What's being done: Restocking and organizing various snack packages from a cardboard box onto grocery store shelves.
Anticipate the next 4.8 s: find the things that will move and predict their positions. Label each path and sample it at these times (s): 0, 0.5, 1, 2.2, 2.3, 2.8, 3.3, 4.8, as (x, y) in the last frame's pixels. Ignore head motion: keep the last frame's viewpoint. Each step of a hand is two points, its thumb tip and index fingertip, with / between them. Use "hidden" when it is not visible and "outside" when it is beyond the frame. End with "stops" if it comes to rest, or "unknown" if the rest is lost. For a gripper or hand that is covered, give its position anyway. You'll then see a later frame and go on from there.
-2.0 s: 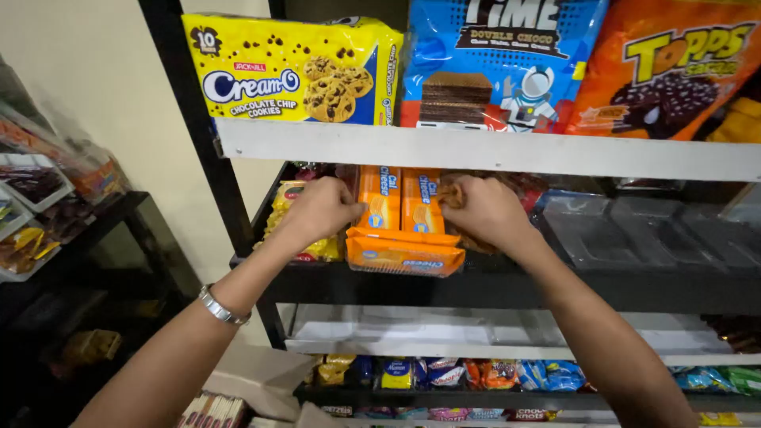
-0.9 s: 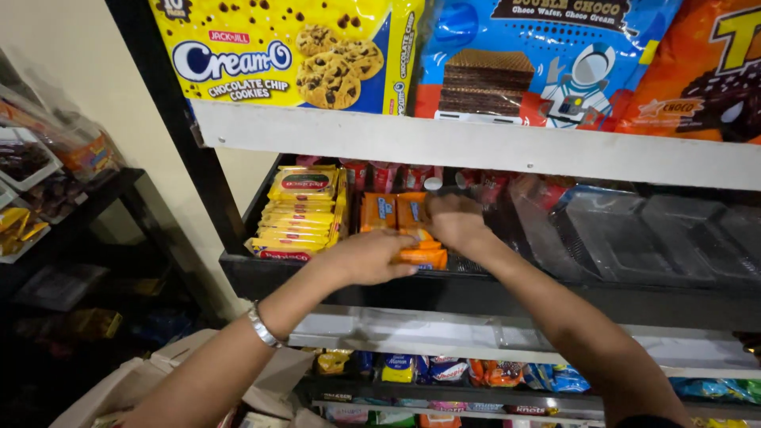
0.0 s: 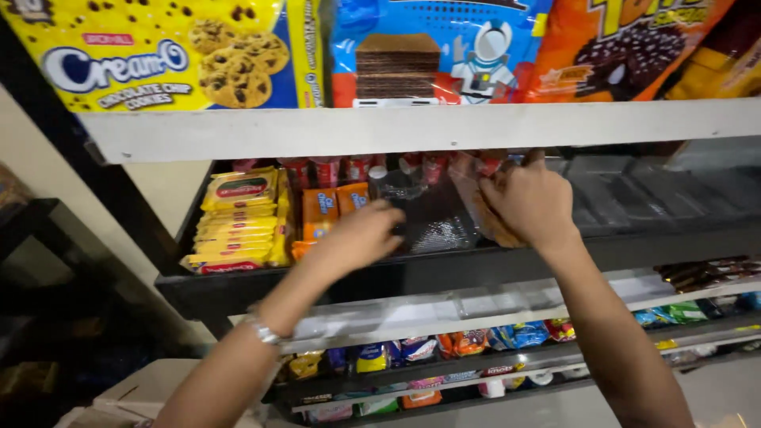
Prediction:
clear plastic clamshell container: (454, 212) (438, 198) (510, 199) hidden hidden hidden hidden hidden
crumpled orange cloth: (497, 222) (493, 236) (553, 240) hidden hidden hidden hidden hidden
left hand: (398, 243)/(400, 222) (443, 247)/(435, 239) (524, 236)/(525, 226) unknown
right hand: (479, 181)/(504, 184) (467, 218)/(465, 211) (544, 211)/(522, 194) unknown

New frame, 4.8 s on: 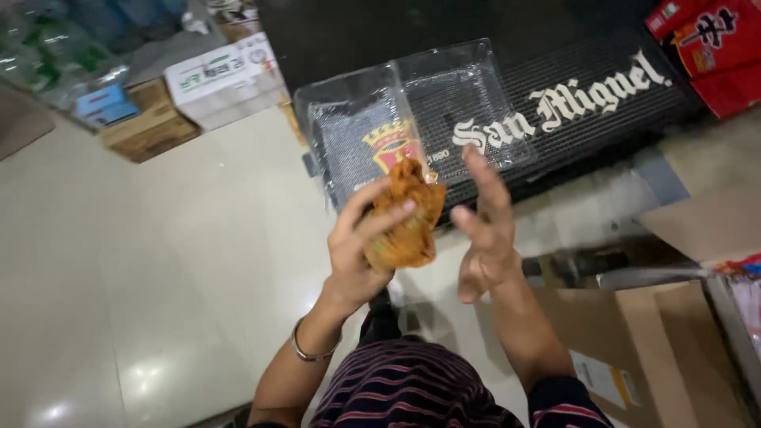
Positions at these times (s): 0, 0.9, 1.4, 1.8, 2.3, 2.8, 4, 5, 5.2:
crumpled orange cloth: (405, 218) outside outside outside outside outside outside outside outside
left hand: (419, 244)/(413, 209) outside/(659, 416) outside outside outside outside outside outside outside
right hand: (470, 298)/(455, 213) outside outside outside outside outside outside outside outside

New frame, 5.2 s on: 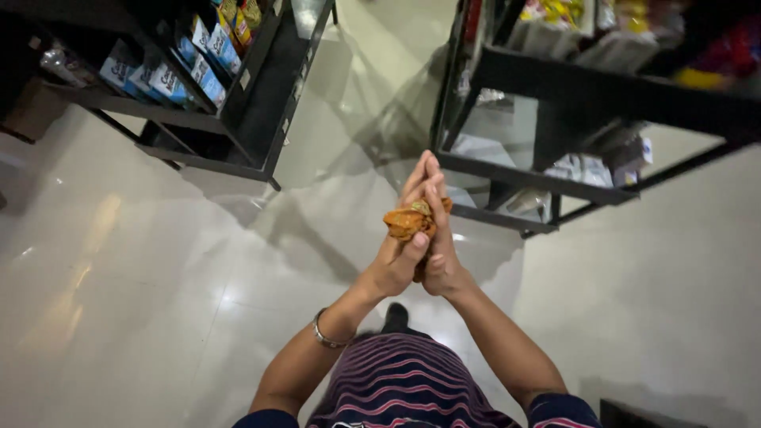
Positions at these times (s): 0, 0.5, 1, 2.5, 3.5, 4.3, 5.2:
crumpled orange cloth: (413, 222) outside outside outside outside outside outside
left hand: (424, 237)/(438, 176) outside outside outside outside outside outside
right hand: (438, 258)/(429, 187) (391, 5)/outside outside outside outside outside outside

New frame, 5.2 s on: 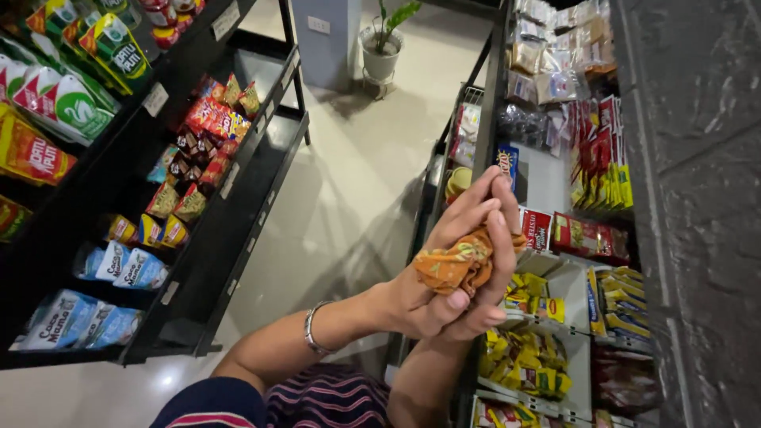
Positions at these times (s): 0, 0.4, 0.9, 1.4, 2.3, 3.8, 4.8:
crumpled orange cloth: (457, 264) (452, 236) (369, 222) (394, 242) (404, 249) outside outside
left hand: (463, 296)/(484, 207) (453, 263)/(472, 182) (355, 235)/(387, 160) (380, 243)/(419, 214) (396, 249)/(431, 207) outside/(257, 422) outside
right hand: (499, 317)/(492, 220) (487, 256)/(497, 158) (385, 282)/(416, 180) (443, 253)/(438, 186) (437, 273)/(445, 186) outside outside

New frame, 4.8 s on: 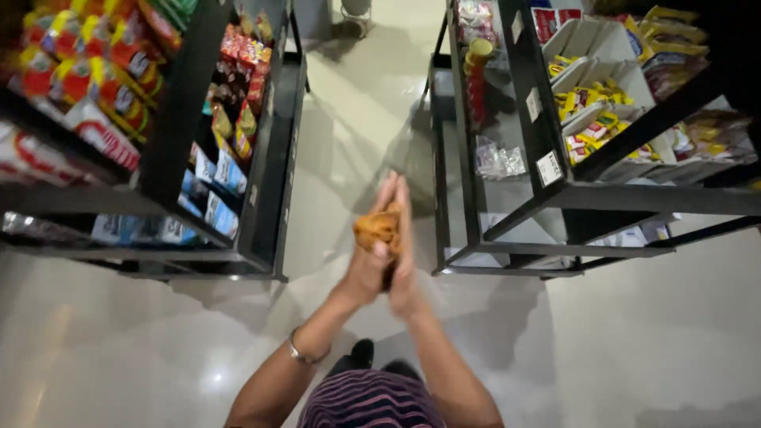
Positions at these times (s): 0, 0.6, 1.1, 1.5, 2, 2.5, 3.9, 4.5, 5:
crumpled orange cloth: (378, 233) (474, 34) outside outside outside outside outside outside (461, 117)
left hand: (384, 243)/(387, 187) (494, 65)/(484, 34) outside outside outside outside outside outside (455, 132)/(468, 104)
right hand: (408, 255)/(405, 190) (503, 27)/outside outside outside outside outside outside outside (471, 121)/(486, 98)

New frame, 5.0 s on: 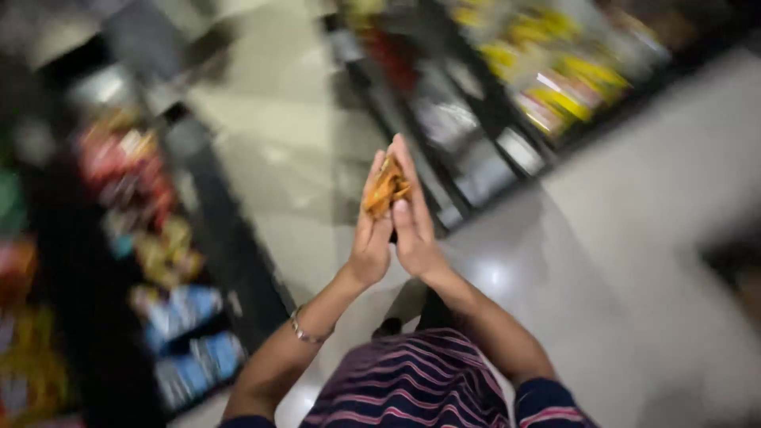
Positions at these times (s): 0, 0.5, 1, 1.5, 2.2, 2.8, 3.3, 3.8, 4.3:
crumpled orange cloth: (386, 188) outside outside outside outside outside outside outside outside
left hand: (389, 205)/(385, 162) outside outside outside outside outside outside outside outside
right hand: (401, 200)/(401, 150) outside outside outside outside outside outside outside outside

